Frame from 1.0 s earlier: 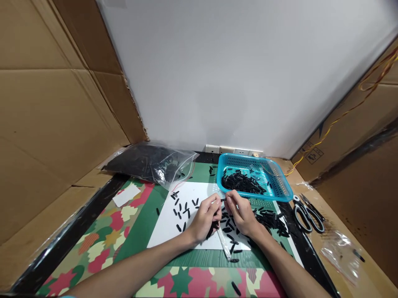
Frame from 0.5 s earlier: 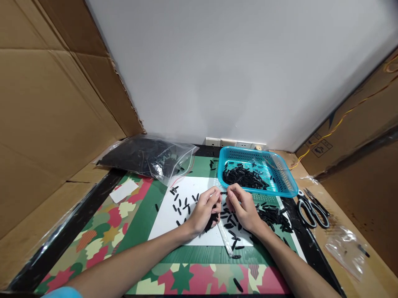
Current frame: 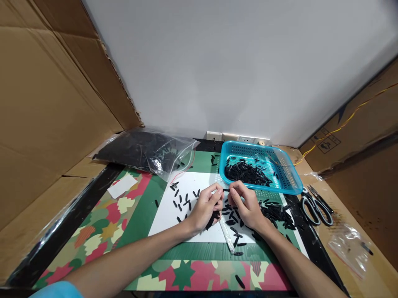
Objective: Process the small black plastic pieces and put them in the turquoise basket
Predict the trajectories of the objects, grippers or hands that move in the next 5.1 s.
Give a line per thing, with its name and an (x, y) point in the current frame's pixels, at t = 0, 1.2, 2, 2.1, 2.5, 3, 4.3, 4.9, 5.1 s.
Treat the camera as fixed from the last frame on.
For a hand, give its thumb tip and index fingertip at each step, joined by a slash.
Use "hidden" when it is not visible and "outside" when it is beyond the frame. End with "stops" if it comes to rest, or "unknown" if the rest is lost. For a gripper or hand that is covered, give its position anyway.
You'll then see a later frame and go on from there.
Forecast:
right hand: (231, 190)/(230, 196) (231, 190)/(228, 191) (228, 193)/(227, 192) (229, 193)/(227, 192) (229, 193)/(227, 192) (228, 195)/(227, 194) (230, 193)/(227, 193) (233, 193)/(230, 194) (247, 184)/(245, 186)

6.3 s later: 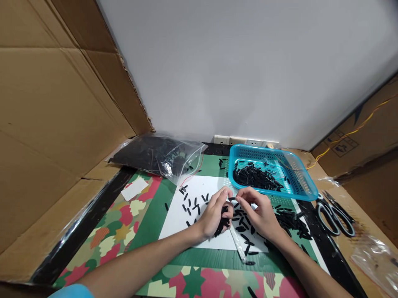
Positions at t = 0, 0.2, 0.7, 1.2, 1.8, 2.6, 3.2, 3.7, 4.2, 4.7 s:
bunch of small black plastic pieces: (223, 223) (224, 222) (221, 216) (219, 215) (222, 221) (221, 220) (222, 216) stops
small black plastic piece: (233, 199) (235, 196) (230, 190) (228, 189) (234, 193) (234, 195) (235, 192) (234, 194) (235, 192) (242, 190)
right hand: (236, 198)/(236, 202) (238, 195)/(239, 199) (230, 220)/(236, 227) (219, 239)/(218, 243) (234, 212)/(225, 210) (238, 197)/(236, 197) (241, 195)/(236, 194) (241, 198)/(236, 197) (240, 197)/(237, 195) (248, 195)/(244, 192)

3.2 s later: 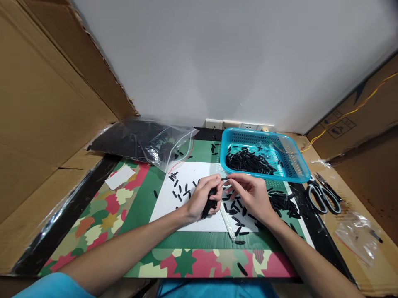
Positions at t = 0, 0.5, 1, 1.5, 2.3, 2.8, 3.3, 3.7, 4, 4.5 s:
bunch of small black plastic pieces: (210, 203) (211, 202) (210, 201) (208, 201) (212, 209) stops
small black plastic piece: hidden hidden hidden hidden (215, 195) (224, 185) (226, 181) stops
left hand: (223, 177)/(218, 189) (221, 176)/(218, 189) (222, 177)/(217, 188) (219, 176)/(216, 187) (217, 173)/(225, 182) (221, 176)/(222, 188) (225, 180)/(222, 190) (223, 178)/(221, 188) stops
right hand: (230, 182)/(225, 180) (230, 184)/(226, 183) (229, 184)/(226, 181) (237, 181)/(233, 178) (220, 198)/(215, 198) (228, 188)/(226, 189) (231, 183)/(229, 180) (231, 182)/(231, 181) (230, 182)/(229, 184) (229, 183)/(228, 187)

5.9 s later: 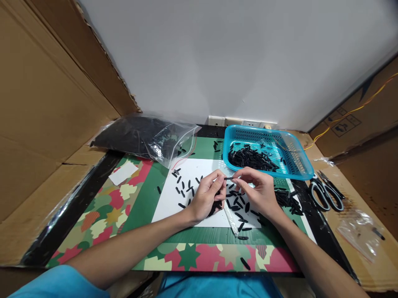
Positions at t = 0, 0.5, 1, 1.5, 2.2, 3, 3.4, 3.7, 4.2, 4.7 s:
small black plastic piece: hidden hidden hidden (222, 192) (229, 178) stops
left hand: (225, 175)/(224, 187) (224, 173)/(224, 189) (220, 170)/(228, 182) (223, 173)/(232, 182) (228, 175)/(224, 187) stops
right hand: (233, 179)/(234, 182) (235, 179)/(234, 182) (244, 175)/(240, 174) (226, 193)/(224, 197) (233, 180)/(232, 181) (232, 181)/(230, 185) stops

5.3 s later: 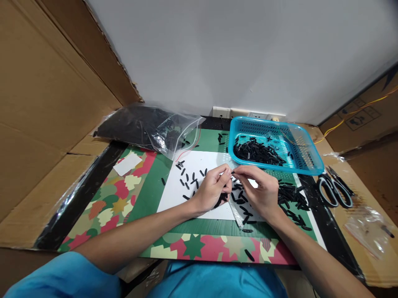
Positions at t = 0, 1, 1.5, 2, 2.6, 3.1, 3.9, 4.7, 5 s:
bunch of small black plastic pieces: (222, 197) (223, 197) (224, 200) (224, 199) (223, 198) (211, 183) (212, 184) (213, 185) (217, 191)
left hand: (234, 169)/(227, 182) (231, 170)/(226, 182) (230, 173)/(228, 186) (229, 173)/(228, 185) (229, 170)/(225, 184) (214, 154)/(212, 164) (214, 155)/(212, 166) (216, 156)/(215, 167) (221, 161)/(221, 174)
right hand: (239, 174)/(234, 176) (240, 172)/(240, 172) (235, 178)/(235, 179) (237, 177)/(235, 177) (240, 174)/(239, 176) (239, 180)/(237, 181) (226, 196)/(216, 193) (237, 187)/(239, 191) (229, 194)/(226, 194)

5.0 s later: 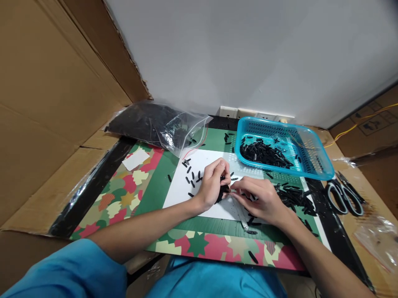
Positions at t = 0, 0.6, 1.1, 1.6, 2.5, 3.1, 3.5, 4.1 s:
bunch of small black plastic pieces: (223, 190) (223, 190) (225, 196) (227, 196) (227, 197) (226, 197) (227, 196) (222, 193)
small black plastic piece: hidden (228, 191) (240, 174) (239, 174) (239, 172) (238, 172) (239, 172) hidden
left hand: (228, 159)/(227, 172) (229, 159)/(228, 171) (238, 166)/(235, 181) (238, 166)/(232, 181) (236, 167)/(234, 179) (236, 168)/(233, 178) (237, 167)/(233, 176) (224, 159)/(232, 171)
right hand: (234, 193)/(231, 193) (233, 194)/(229, 194) (246, 177)/(245, 180) (244, 177)/(242, 177) (244, 176)/(242, 175) (243, 174)/(241, 174) (243, 175)/(242, 174) (265, 160)/(265, 156)

